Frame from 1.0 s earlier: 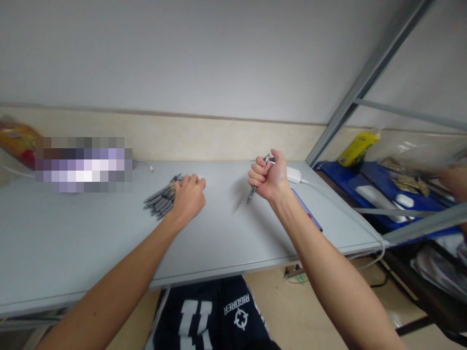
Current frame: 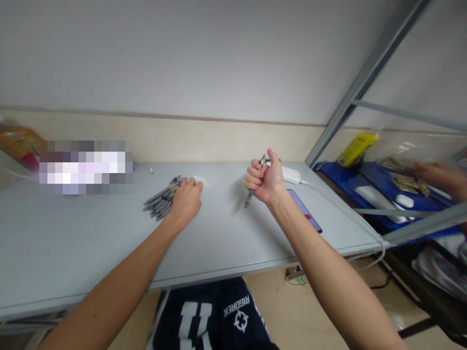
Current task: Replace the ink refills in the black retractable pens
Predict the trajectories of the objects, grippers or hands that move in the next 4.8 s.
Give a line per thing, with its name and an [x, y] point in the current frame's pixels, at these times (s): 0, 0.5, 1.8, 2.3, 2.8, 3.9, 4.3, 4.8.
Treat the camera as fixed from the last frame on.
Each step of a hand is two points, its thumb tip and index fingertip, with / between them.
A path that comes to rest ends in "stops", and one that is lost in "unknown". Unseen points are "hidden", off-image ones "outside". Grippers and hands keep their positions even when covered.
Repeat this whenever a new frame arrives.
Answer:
black retractable pen: [255, 182] [247, 184] [270, 194] [273, 194] [277, 194] [281, 208] stops
black retractable pen: hidden hidden hidden hidden hidden [225, 197] [226, 185] [225, 191]
left hand: [191, 196]/[200, 192] [195, 194]/[201, 191] [198, 194]/[203, 193] [197, 194]/[202, 193] [197, 194]/[201, 192] [227, 199]/[227, 195] [217, 187]/[214, 183] [223, 192]/[219, 190]
right hand: [266, 149]/[264, 169] [250, 164]/[242, 167] [270, 198]/[268, 188] [273, 198]/[271, 187] [277, 197]/[275, 187] [229, 198]/[229, 204] [243, 187]/[241, 192] [231, 198]/[231, 193]

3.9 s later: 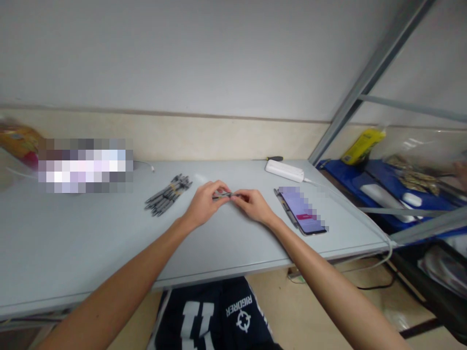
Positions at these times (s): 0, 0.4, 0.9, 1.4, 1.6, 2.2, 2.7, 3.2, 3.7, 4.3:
black retractable pen: [227, 195] [227, 183] [226, 189] [230, 194] [230, 202] [225, 198] [222, 196] [226, 195] [227, 192] [230, 191]
left hand: [229, 197]/[228, 193] [218, 185]/[216, 181] [224, 191]/[220, 188] [224, 196]/[233, 192] [225, 199]/[225, 201] [216, 199]/[218, 201] [213, 201]/[216, 204] [225, 197]/[222, 195] [222, 189]/[224, 198] [226, 192]/[227, 195]
right hand: [230, 197]/[231, 203] [245, 185]/[242, 190] [233, 197]/[233, 191] [230, 201]/[241, 202] [228, 209]/[240, 209] [229, 197]/[229, 202] [224, 193]/[228, 198] [232, 193]/[232, 196] [231, 185]/[236, 191] [236, 188]/[239, 191]

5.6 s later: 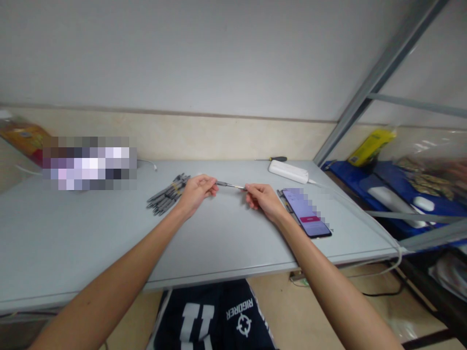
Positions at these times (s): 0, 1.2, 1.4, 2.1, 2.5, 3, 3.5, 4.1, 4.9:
black retractable pen: [228, 185] [230, 187] [229, 185] [222, 178] [220, 177] [220, 178] [228, 184] [233, 189] [233, 189]
left hand: [218, 180]/[215, 183] [219, 181]/[215, 184] [218, 179]/[214, 186] [211, 174]/[208, 180] [209, 172]/[206, 179] [210, 174]/[207, 180] [217, 178]/[213, 184] [222, 186]/[218, 187] [223, 184]/[219, 187]
right hand: [245, 185]/[242, 193] [246, 186]/[246, 195] [246, 189]/[247, 185] [257, 181]/[258, 180] [261, 180]/[262, 178] [258, 181]/[259, 180] [251, 185]/[250, 182] [251, 182]/[252, 201] [252, 184]/[247, 184]

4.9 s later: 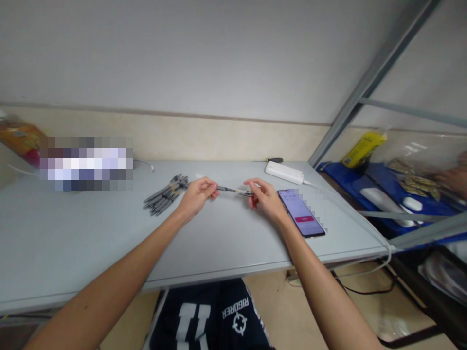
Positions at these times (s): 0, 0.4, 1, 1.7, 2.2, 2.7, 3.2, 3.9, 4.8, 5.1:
black retractable pen: [230, 190] [228, 188] [229, 187] [229, 190] [230, 187] [231, 192] [231, 195] [233, 201] [232, 187] [246, 192]
left hand: [220, 185]/[216, 188] [219, 184]/[215, 187] [218, 184]/[214, 186] [219, 185]/[213, 189] [218, 184]/[213, 187] [218, 187]/[213, 190] [225, 198]/[224, 203] [231, 203]/[227, 208] [223, 191]/[223, 198] [223, 191]/[225, 194]
right hand: [248, 184]/[244, 185] [250, 181]/[246, 199] [247, 184]/[242, 195] [244, 189]/[247, 199] [242, 192]/[242, 186] [242, 193]/[242, 198] [242, 192]/[239, 190] [234, 203]/[237, 205] [241, 183]/[240, 182] [259, 165]/[253, 172]

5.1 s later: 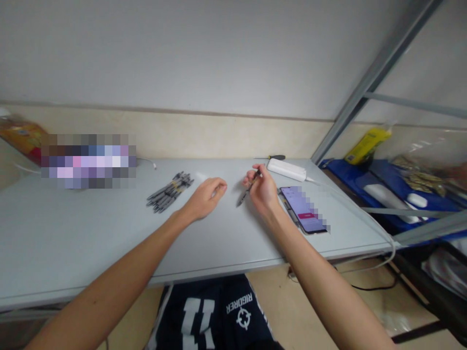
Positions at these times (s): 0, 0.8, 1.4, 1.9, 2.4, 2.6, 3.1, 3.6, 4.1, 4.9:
black retractable pen: [249, 189] [259, 185] [259, 186] [258, 186] [259, 190] [259, 190] [256, 194] [268, 204] [272, 206] [272, 197]
left hand: [225, 188]/[227, 191] [205, 187]/[207, 185] [193, 188]/[201, 186] [192, 185]/[197, 182] [187, 186]/[194, 181] [187, 185]/[193, 181] [185, 185]/[192, 179] [187, 186]/[193, 180] [186, 181]/[193, 172] [189, 179]/[198, 170]
right hand: [262, 161]/[255, 169] [280, 151]/[276, 169] [278, 150]/[276, 170] [273, 156]/[274, 171] [267, 162]/[273, 173] [270, 160]/[272, 173] [251, 176]/[246, 175] [263, 191]/[266, 189] [268, 193]/[270, 192] [274, 194]/[270, 192]

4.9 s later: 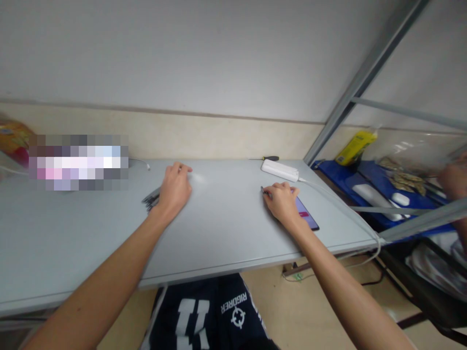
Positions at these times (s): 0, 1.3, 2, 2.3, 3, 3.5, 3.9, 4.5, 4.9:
black retractable pen: [266, 197] [276, 205] [276, 205] [276, 205] [276, 205] [276, 205] [276, 205] [276, 205] hidden
black retractable pen: hidden [229, 196] [228, 190] [231, 195] [222, 205] [226, 191] [223, 193] [225, 187] [226, 183]
left hand: [183, 180]/[193, 171] [228, 199]/[231, 191] [215, 189]/[218, 187] [223, 197]/[230, 193] [219, 197]/[216, 205] [223, 194]/[225, 191] [220, 191]/[220, 197] [215, 181]/[212, 184] [211, 178]/[208, 182]
right hand: [267, 194]/[264, 193] [231, 198]/[228, 196] [242, 192]/[239, 194] [234, 207]/[243, 206] [218, 210]/[225, 220] [231, 194]/[233, 196] [230, 195]/[231, 195] [230, 192]/[231, 191] [238, 186]/[240, 187]

